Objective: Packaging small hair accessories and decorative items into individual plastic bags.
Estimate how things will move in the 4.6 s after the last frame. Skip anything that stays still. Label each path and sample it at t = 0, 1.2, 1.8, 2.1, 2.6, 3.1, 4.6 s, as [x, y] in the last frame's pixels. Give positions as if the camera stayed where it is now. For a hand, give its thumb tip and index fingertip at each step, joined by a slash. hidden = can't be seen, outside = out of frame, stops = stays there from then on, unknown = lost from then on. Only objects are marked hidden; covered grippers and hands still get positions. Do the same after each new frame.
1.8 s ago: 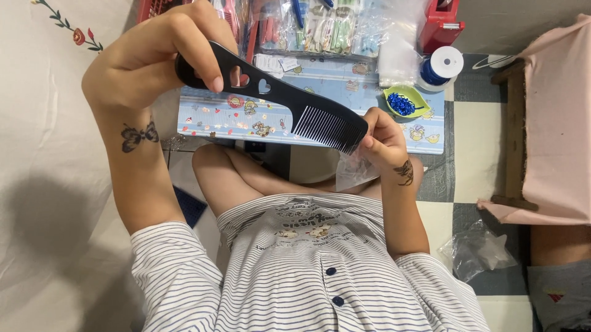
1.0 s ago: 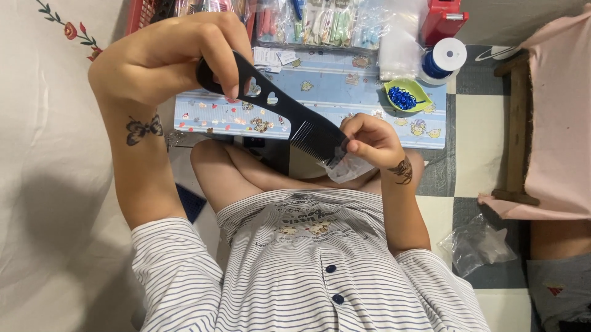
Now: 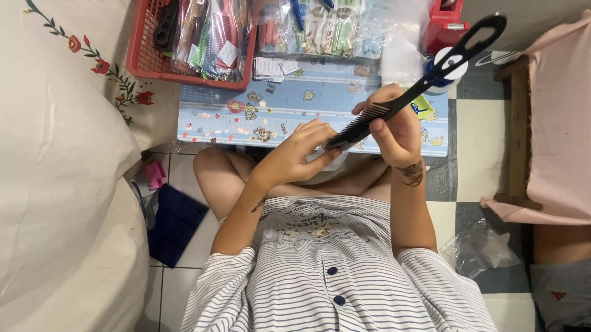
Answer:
black comb with heart cutouts: [411, 94] [318, 142] [331, 146] [304, 170] [285, 185] [291, 184] [303, 180]
clear plastic comb bag: [335, 157] [318, 142] [329, 143] [308, 173] [289, 185] [295, 184] [307, 181]
small white paper label: [289, 67] [289, 67] [289, 67] [289, 67] [292, 67] [316, 103] [348, 144]
left hand: [341, 152]/[340, 147] [317, 136]/[328, 136] [316, 157]/[317, 127] [307, 180]/[310, 166] [295, 190]/[294, 185] [301, 191]/[301, 185] [310, 187]/[310, 183]
right hand: [376, 122]/[368, 110] [343, 152]/[334, 129] [348, 146]/[345, 140] [324, 168]/[322, 167] [302, 81]/[299, 71] [318, 111]/[321, 100] [353, 149]/[348, 143]

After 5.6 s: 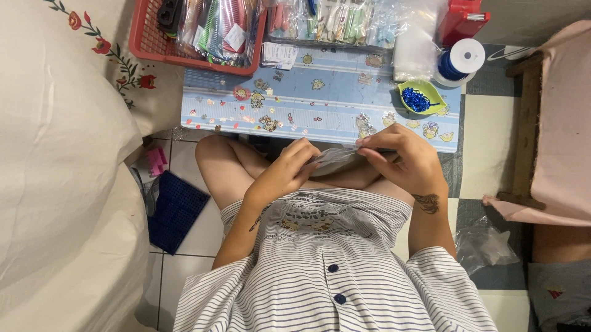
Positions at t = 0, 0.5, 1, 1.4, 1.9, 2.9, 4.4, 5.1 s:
clear plastic comb bag: [334, 158] [331, 157] [324, 158] [324, 154] [326, 156] [326, 147] [332, 159] [331, 159]
small white paper label: [356, 148] [341, 151] [326, 151] [323, 149] hidden hidden hidden hidden
left hand: [317, 164]/[322, 161] [319, 164]/[320, 160] [319, 165]/[321, 160] [326, 169]/[321, 165] [321, 163]/[323, 157] [320, 160]/[325, 137] [329, 163]/[326, 159] [330, 160]/[331, 159]
right hand: [365, 151]/[365, 140] [355, 153]/[350, 149] [341, 157]/[338, 145] [336, 156]/[335, 151] [341, 153]/[342, 148] [348, 143]/[342, 142] [342, 158]/[342, 152] [336, 160]/[341, 154]

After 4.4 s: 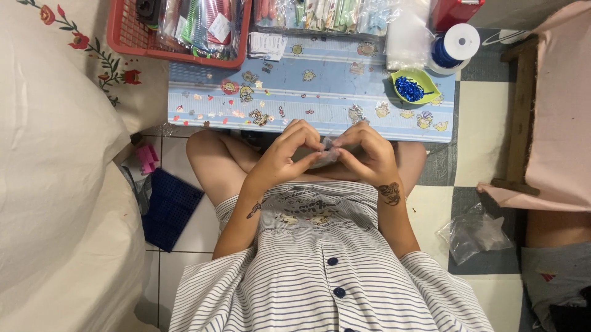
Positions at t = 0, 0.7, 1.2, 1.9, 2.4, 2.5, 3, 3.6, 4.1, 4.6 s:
clear plastic comb bag: [328, 151] [326, 151] [328, 149] [330, 154] [336, 163] [339, 164] [339, 163] [332, 133] [315, 157] [315, 156]
left hand: [324, 155]/[321, 152] [325, 152]/[327, 151] [325, 149]/[326, 147] [323, 158]/[326, 138] [327, 163]/[326, 158] [330, 164]/[328, 160] [335, 161]/[336, 162] [327, 134]/[326, 131] [325, 116]/[324, 118] [325, 115]/[323, 114]
right hand: [338, 149]/[338, 144] [332, 151]/[337, 146] [330, 153]/[333, 145] [339, 158]/[339, 153] [342, 161]/[343, 156] [345, 161]/[347, 155] [347, 163]/[348, 160] [338, 136]/[340, 130] [335, 122]/[337, 117] [334, 117]/[336, 113]

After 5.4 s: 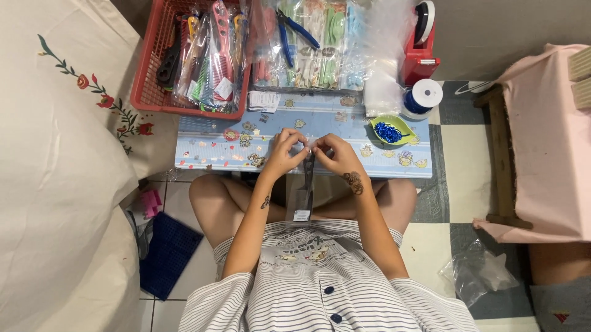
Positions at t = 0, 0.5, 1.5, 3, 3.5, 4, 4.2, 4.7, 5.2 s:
black comb with heart cutouts: [306, 184] [300, 183] [294, 181] [319, 175] [323, 183] [318, 186] [318, 186] [317, 195] [315, 202]
clear plastic comb bag: [302, 186] [297, 185] [290, 183] [320, 175] [323, 182] [318, 184] [319, 185] [318, 186] [316, 200]
small white paper label: [301, 215] [294, 211] [287, 206] hidden hidden hidden hidden hidden hidden
left hand: [307, 150]/[303, 150] [304, 147]/[301, 148] [305, 150]/[304, 150] [320, 167]/[322, 166] [320, 177]/[319, 163] [320, 175]/[317, 170] [320, 173]/[317, 171] [319, 175]/[315, 175] [319, 190]/[316, 190]
right hand: [315, 151]/[316, 151] [315, 153]/[315, 150] [337, 150]/[330, 136] [331, 175]/[332, 167] [328, 172]/[332, 163] [327, 171]/[330, 165] [326, 171]/[329, 166] [323, 169]/[326, 169] [325, 186]/[327, 184]

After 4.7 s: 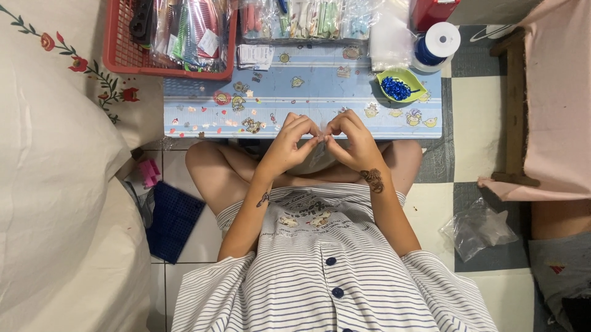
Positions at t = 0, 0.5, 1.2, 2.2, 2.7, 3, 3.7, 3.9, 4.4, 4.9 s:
black comb with heart cutouts: [318, 162] [317, 170] hidden [307, 175] [303, 168] [312, 160] [332, 154] [330, 141] [334, 153] [319, 166]
clear plastic comb bag: [319, 152] [318, 167] [323, 160] [307, 172] [304, 165] [313, 159] [332, 160] [331, 150] [333, 163] [332, 171]
shiny blue twist tie: hidden hidden hidden hidden [391, 84] [395, 82] [359, 154] [353, 165] [345, 176] [334, 167]
left hand: [321, 140]/[317, 141] [321, 157]/[318, 156] [325, 165]/[320, 165] [308, 161]/[307, 160] [307, 158]/[302, 159] [309, 161]/[309, 155] [330, 171]/[340, 176] [332, 168]/[344, 178] [328, 166]/[341, 173] [331, 172]/[340, 131]
right hand: [326, 134]/[328, 134] [327, 153]/[330, 151] [406, 98]/[404, 90] [385, 98]/[384, 86] [395, 84]/[394, 80] [397, 81]/[401, 76] [358, 154]/[374, 160] [353, 163]/[367, 166] [344, 182]/[352, 182] [339, 174]/[338, 155]

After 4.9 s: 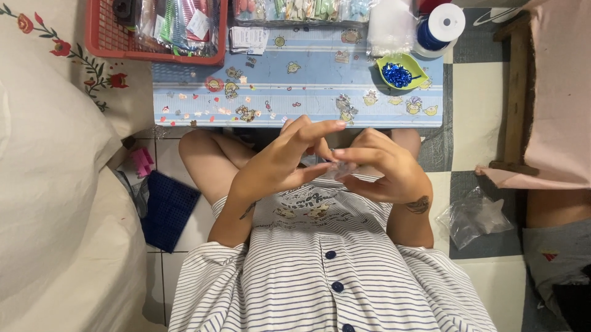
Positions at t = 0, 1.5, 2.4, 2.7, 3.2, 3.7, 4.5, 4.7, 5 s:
black comb with heart cutouts: [319, 162] [330, 163] [324, 158] [329, 156] [338, 153] stops
clear plastic comb bag: [332, 168] [343, 163] [332, 162] [336, 157] [340, 150] [339, 150] [329, 151] [332, 150] [334, 153]
shiny blue twist tie: [334, 163] [345, 162] [339, 164] [342, 156] [327, 149] [330, 150] [337, 157] stops
left hand: [331, 168]/[341, 125] [334, 167]/[335, 165] [338, 173]/[337, 162] [348, 162]/[342, 156] [338, 155]/[334, 152] [340, 160]/[333, 151] [333, 163]/[338, 146] [334, 159]/[340, 139] [332, 161]/[339, 144]
right hand: [339, 171]/[338, 151] [351, 162]/[356, 160] [348, 162]/[350, 167] [355, 148]/[352, 159] [349, 158]/[357, 136] [344, 143]/[351, 141] [341, 148]/[349, 142] [342, 144]/[348, 138] [343, 145]/[345, 139]

